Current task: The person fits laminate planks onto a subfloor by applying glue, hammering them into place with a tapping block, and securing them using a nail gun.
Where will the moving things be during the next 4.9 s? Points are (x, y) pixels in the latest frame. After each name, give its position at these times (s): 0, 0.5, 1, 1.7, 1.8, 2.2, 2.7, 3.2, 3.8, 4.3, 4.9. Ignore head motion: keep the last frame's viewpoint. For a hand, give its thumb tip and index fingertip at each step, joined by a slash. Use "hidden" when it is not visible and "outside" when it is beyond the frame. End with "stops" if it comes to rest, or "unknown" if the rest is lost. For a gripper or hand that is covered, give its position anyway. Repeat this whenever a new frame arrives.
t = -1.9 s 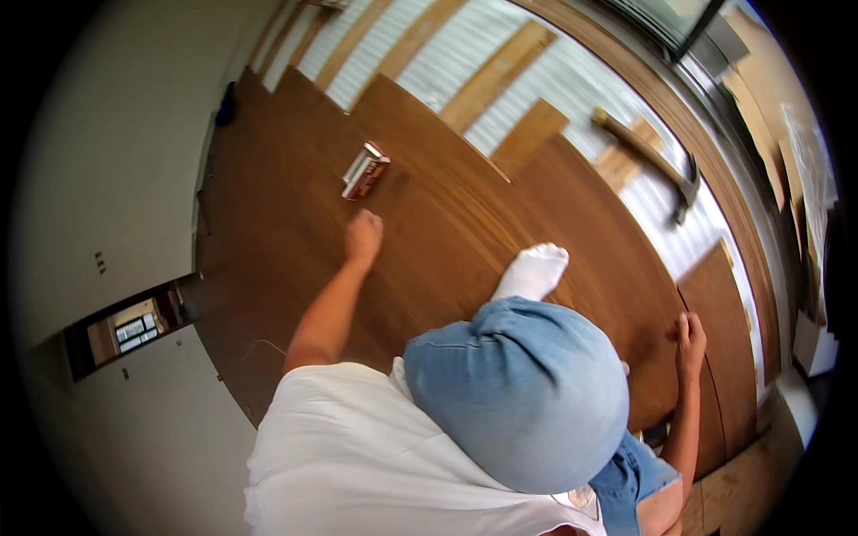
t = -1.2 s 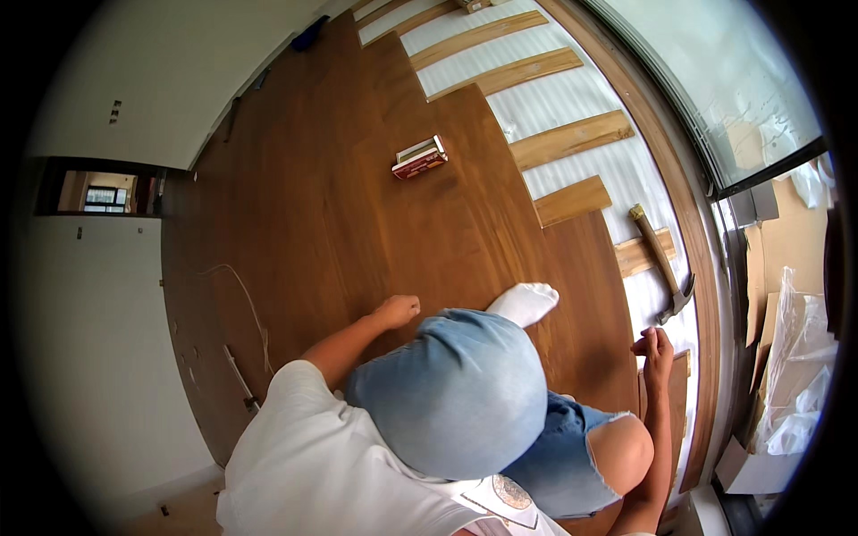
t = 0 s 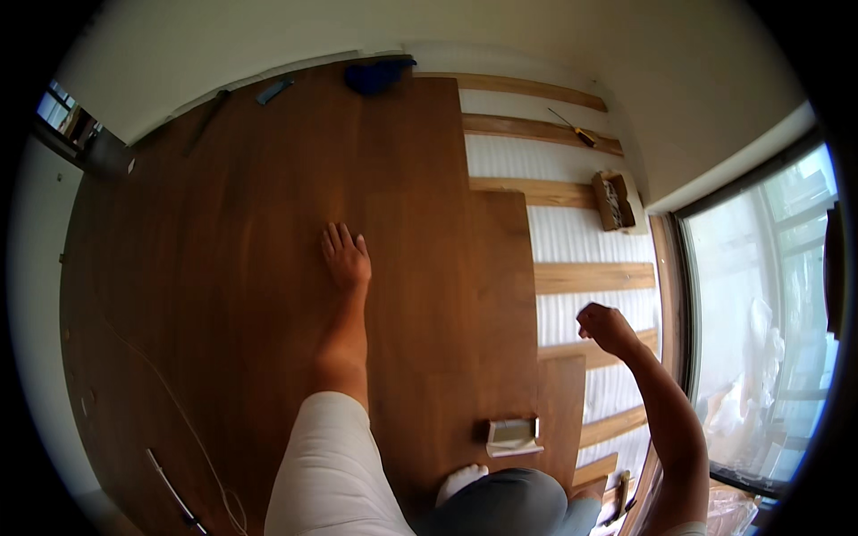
blue cloth: (375, 75) (375, 75) (376, 80) (530, 163) (656, 278) outside outside outside outside outside outside
left hand: (360, 238)/(340, 225) (371, 248)/(358, 231) (376, 254)/(361, 236) (376, 240)/(364, 223) (371, 237)/(354, 216) (371, 227)/(360, 222) (574, 295)/(573, 286) (623, 445)/(625, 440) outside (588, 528)/(592, 516) (597, 518)/(588, 510)
right hand: (584, 317)/(582, 324) (410, 125)/(405, 111) (381, 113)/(378, 100) (532, 221)/(523, 213) (634, 312)/(624, 293) unknown

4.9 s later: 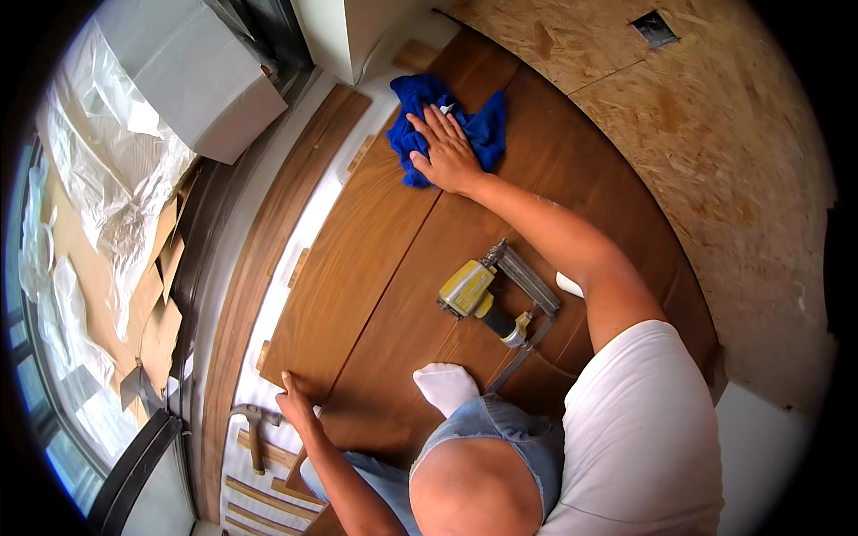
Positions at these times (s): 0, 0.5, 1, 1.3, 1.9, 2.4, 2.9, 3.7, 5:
blue cloth: (440, 127) (408, 145) (482, 91) (459, 136) (319, 380) (501, 157) (520, 86) (622, 242) (623, 248)
brown laminate plank: (369, 234) (350, 254) (365, 241) (355, 252) (359, 225) (362, 219) (360, 222) stops
white glue bottle: (570, 284) (570, 284) (570, 284) (570, 284) (570, 284) (570, 284) (570, 284) (570, 284) (435, 199)
left hand: (282, 371)/(295, 390) (268, 412)/(283, 430) (273, 406)/(291, 421) (274, 403)/(293, 423) (262, 390)/(280, 397) (315, 397)/(295, 397) (315, 402)/(300, 407) (310, 387)/(303, 404) (304, 383)/(310, 396)
right hand: (413, 154)/(413, 114) (392, 161)/(392, 121) (467, 81)/(483, 66) (433, 150)/(443, 126) (319, 417)/(311, 410) (477, 172)/(463, 145) (517, 99)/(521, 76) (607, 227)/(615, 220) (426, 167)/(432, 169)

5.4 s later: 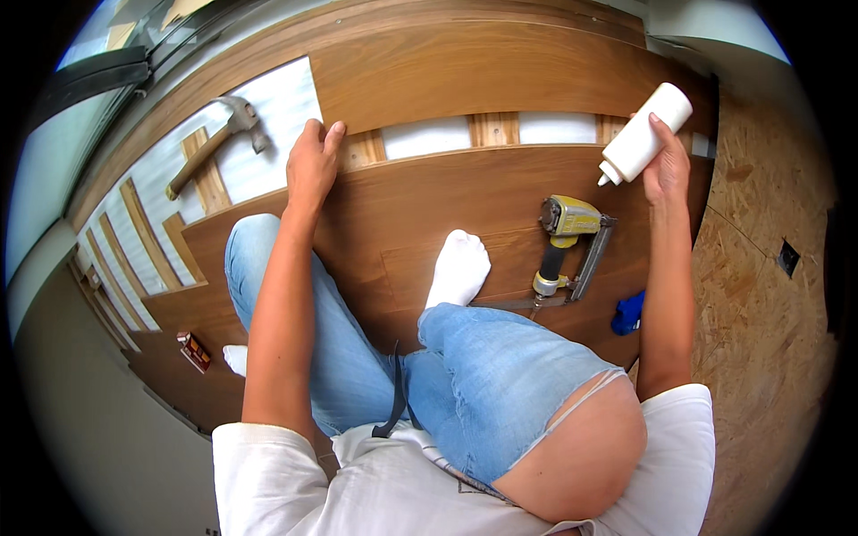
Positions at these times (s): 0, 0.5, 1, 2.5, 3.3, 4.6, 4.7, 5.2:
brown laminate plank: (503, 70) (497, 60) (497, 60) (497, 60) (497, 60) (529, 62) (521, 65) (523, 82)
white glue bottle: (646, 133) (563, 92) (417, 101) (443, 107) (721, 132) (685, 244) (686, 250) (699, 255)
left hand: (335, 123)/(322, 144) (312, 125)/(311, 137) (315, 126)/(315, 138) (312, 126)/(312, 136) (289, 140)/(290, 146) (320, 108)/(312, 125) (324, 107)/(308, 125) (339, 127)/(322, 144)
right hand: (651, 115)/(650, 108) (595, 85)/(604, 51) (475, 83)/(486, 70) (490, 98)/(499, 86) (712, 131)/(720, 123) (682, 236)/(657, 227) (679, 237)/(658, 227) (649, 154)/(638, 156)

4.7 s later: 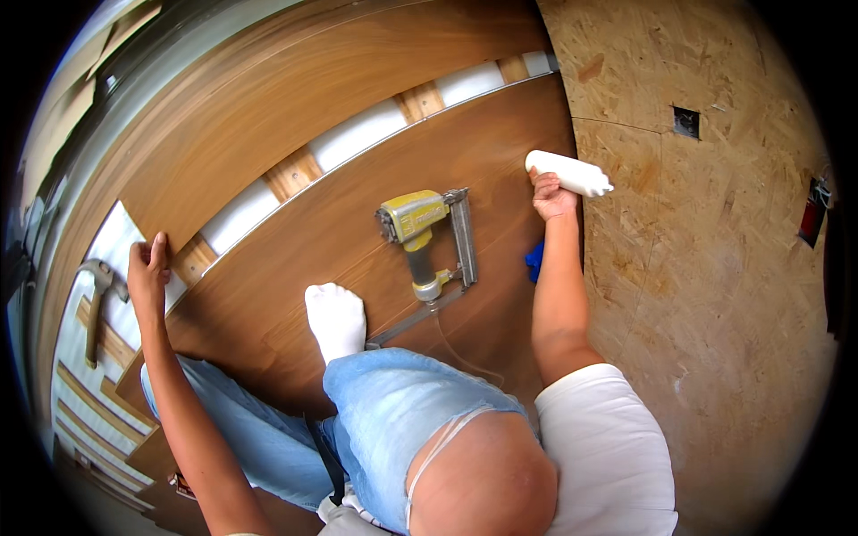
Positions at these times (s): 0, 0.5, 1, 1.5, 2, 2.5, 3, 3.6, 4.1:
brown laminate plank: (315, 87) (315, 106) (307, 118) (331, 130) (312, 132) (282, 136) (245, 216) stops
left hand: (158, 231)/(156, 253) (175, 244)/(172, 266) (179, 252)/(186, 264) (177, 255)/(182, 270) (185, 242)/(193, 256) (182, 242)/(190, 254) (211, 447)/(211, 436) (317, 450)/(323, 446) (332, 432)/(329, 435)
right hand: (559, 163)/(532, 165) (476, 102)/(465, 110) (368, 32)/(373, 19) (374, 41)/(380, 40) (399, 33)/(404, 28) (383, 48)/(388, 33) (303, 280)/(292, 281) (294, 303)/(286, 306) (311, 273)/(306, 272)

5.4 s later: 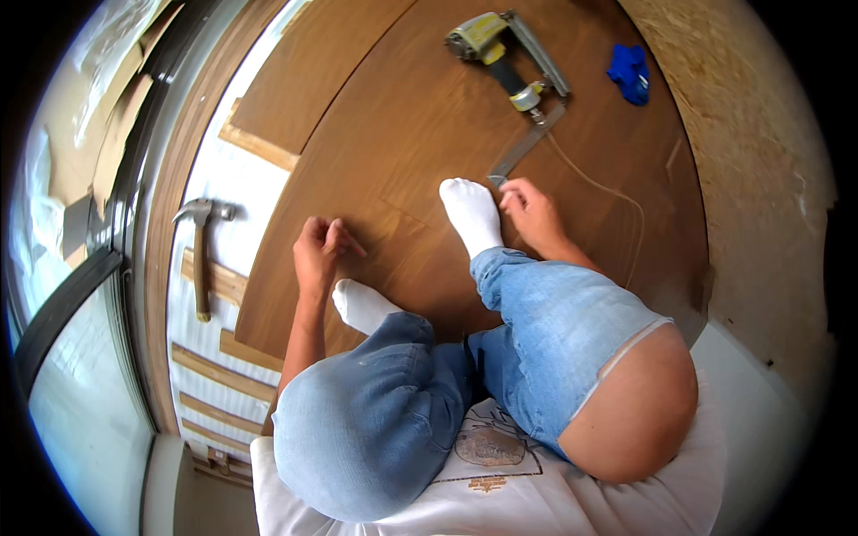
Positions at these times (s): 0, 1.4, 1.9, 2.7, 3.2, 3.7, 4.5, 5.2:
brown laminate plank: (315, 60) (315, 60) (315, 60) (339, 44) (342, 42) (341, 45) (339, 6) (337, 23)
metal try square: (523, 145) (340, 185) (331, 184) (333, 178) (333, 181) (335, 178) (329, 187) (335, 183)
red carpenter pencil: (351, 241) (409, 260) (419, 262) (290, 102) hidden hidden (320, 83) (368, 139)
left hand: (337, 221)/(337, 232) (295, 189)/(280, 176) (291, 181)/(277, 169) (295, 178)/(279, 166) (311, 178)/(279, 170) (318, 177)/(280, 168) (316, 190)/(276, 177) (317, 178)/(278, 169)
right hand: (505, 200)/(500, 193) (344, 189)/(329, 167) (432, 261)/(421, 258) (300, 112)/(288, 95) (264, 135)/(251, 102) (272, 125)/(261, 95) (319, 109)/(316, 73) (372, 133)/(354, 127)

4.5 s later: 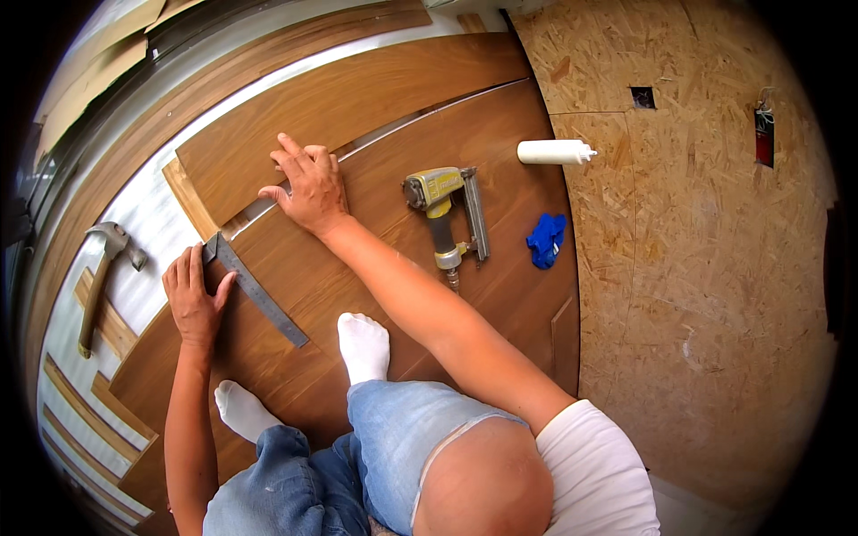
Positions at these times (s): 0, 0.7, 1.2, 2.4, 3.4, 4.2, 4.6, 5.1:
brown laminate plank: (342, 100) (329, 117) (329, 117) (329, 117) (329, 117) (332, 99) (328, 118) (340, 114)
metal try square: (244, 279) (248, 278) (249, 276) (249, 275) (235, 297) (241, 306) stops
red carpenter pencil: (279, 166) (299, 250) (309, 332) (253, 247) (352, 288) (347, 303) stops
left hand: (228, 271)/(197, 241) (235, 262)/(203, 234) (238, 263)/(204, 233) (256, 275)/(215, 235) (204, 274)/(191, 253) (178, 154)/(168, 136) (205, 161)/(195, 154) (207, 164)/(197, 152)
right hand: (264, 190)/(280, 151) (303, 242)/(290, 230) (317, 329)/(298, 314) (256, 248)/(250, 236) (376, 279)/(371, 263) (341, 61)/(356, 42) (350, 69)/(365, 52) (351, 72)/(366, 55)

